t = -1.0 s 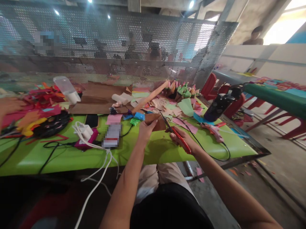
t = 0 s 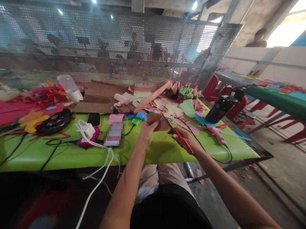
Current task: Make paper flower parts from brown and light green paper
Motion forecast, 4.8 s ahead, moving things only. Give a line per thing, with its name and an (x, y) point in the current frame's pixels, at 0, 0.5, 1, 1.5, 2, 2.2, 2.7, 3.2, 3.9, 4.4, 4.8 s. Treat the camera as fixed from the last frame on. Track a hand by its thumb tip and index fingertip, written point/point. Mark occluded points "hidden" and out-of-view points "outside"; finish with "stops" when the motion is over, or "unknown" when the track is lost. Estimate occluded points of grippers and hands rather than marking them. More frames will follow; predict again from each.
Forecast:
red and yellow handled scissors: (176, 133) (178, 133) (178, 133) (179, 133) (182, 134) (182, 134) (183, 135) (186, 128) stops
left hand: (161, 122)/(159, 119) (160, 120)/(158, 118) (161, 121)/(159, 119) (163, 122)/(160, 120) (164, 124)/(162, 122) (165, 125)/(163, 123) (166, 126)/(164, 124) (165, 124)/(164, 122) (165, 125)/(162, 121) (161, 121)/(158, 123) (163, 122)/(160, 127)
right hand: (170, 136)/(169, 136) (170, 137)/(172, 136) (172, 138)/(173, 137) (172, 138)/(174, 137) (175, 138)/(176, 136) (175, 138)/(176, 136) (176, 138)/(177, 138) (179, 130)/(181, 130) (172, 122)/(170, 122) (170, 122)/(166, 116) (163, 125)/(164, 126)

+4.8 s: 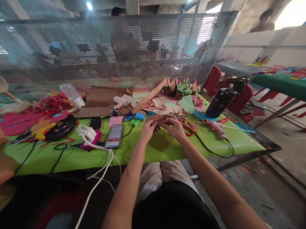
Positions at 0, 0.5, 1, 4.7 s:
left hand: (160, 121)/(158, 126) (162, 123)/(163, 123) (161, 125)/(164, 116) (159, 124)/(158, 128)

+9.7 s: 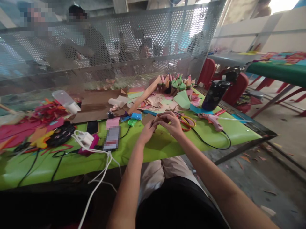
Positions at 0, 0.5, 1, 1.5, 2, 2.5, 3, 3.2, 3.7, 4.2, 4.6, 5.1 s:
brown paper piece: (158, 119) (159, 117) (160, 116) (161, 117) (162, 116) (161, 117) (161, 119) (161, 119) (164, 119) stops
right hand: (158, 121)/(158, 120) (158, 121)/(158, 121) (158, 122)/(159, 122) (164, 116)/(164, 118) (167, 114)/(167, 117) (167, 114)/(167, 117) (167, 115)/(168, 119) (167, 116)/(168, 119) (168, 116)/(169, 119) (168, 116)/(170, 119) (168, 114)/(171, 117) (168, 117)/(171, 121)

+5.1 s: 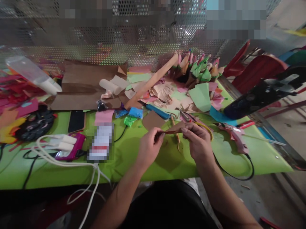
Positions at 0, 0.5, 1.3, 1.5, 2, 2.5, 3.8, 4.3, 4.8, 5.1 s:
brown paper piece: (176, 128) (176, 129) (172, 131) (172, 129) (175, 128) (180, 126) (168, 131) (171, 132) (162, 143) (157, 145)
left hand: (163, 134)/(163, 136) (162, 137)/(162, 141) (168, 135)/(170, 140) (166, 134)/(168, 136) (167, 135)/(166, 138) (162, 134)/(162, 138) (167, 138)/(168, 130) (169, 138)/(168, 122) (163, 144)/(159, 142) (151, 142)/(144, 144)
right hand: (182, 128)/(184, 133) (185, 129)/(186, 131) (178, 133)/(177, 134) (178, 133)/(178, 129) (181, 131)/(183, 135) (189, 127)/(190, 128) (176, 137)/(176, 133) (173, 135)/(173, 137) (166, 140)/(163, 141) (169, 148)/(163, 147)

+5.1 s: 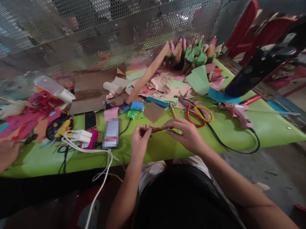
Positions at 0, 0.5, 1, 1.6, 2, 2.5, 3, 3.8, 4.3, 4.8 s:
left hand: (151, 128)/(145, 131) (151, 136)/(146, 135) (152, 142)/(157, 133) (153, 141)/(155, 129) (153, 135)/(154, 135) (151, 134)/(152, 136) (150, 135)/(151, 138) (150, 136)/(151, 138) (148, 140)/(150, 135) (151, 138)/(149, 137)
right hand: (166, 130)/(160, 130) (166, 143)/(155, 136) (168, 141)/(159, 134) (170, 137)/(163, 132) (170, 135)/(163, 132) (173, 135)/(164, 131) (170, 138)/(162, 133) (170, 143)/(161, 135) (169, 142)/(162, 136) (169, 143)/(162, 137)

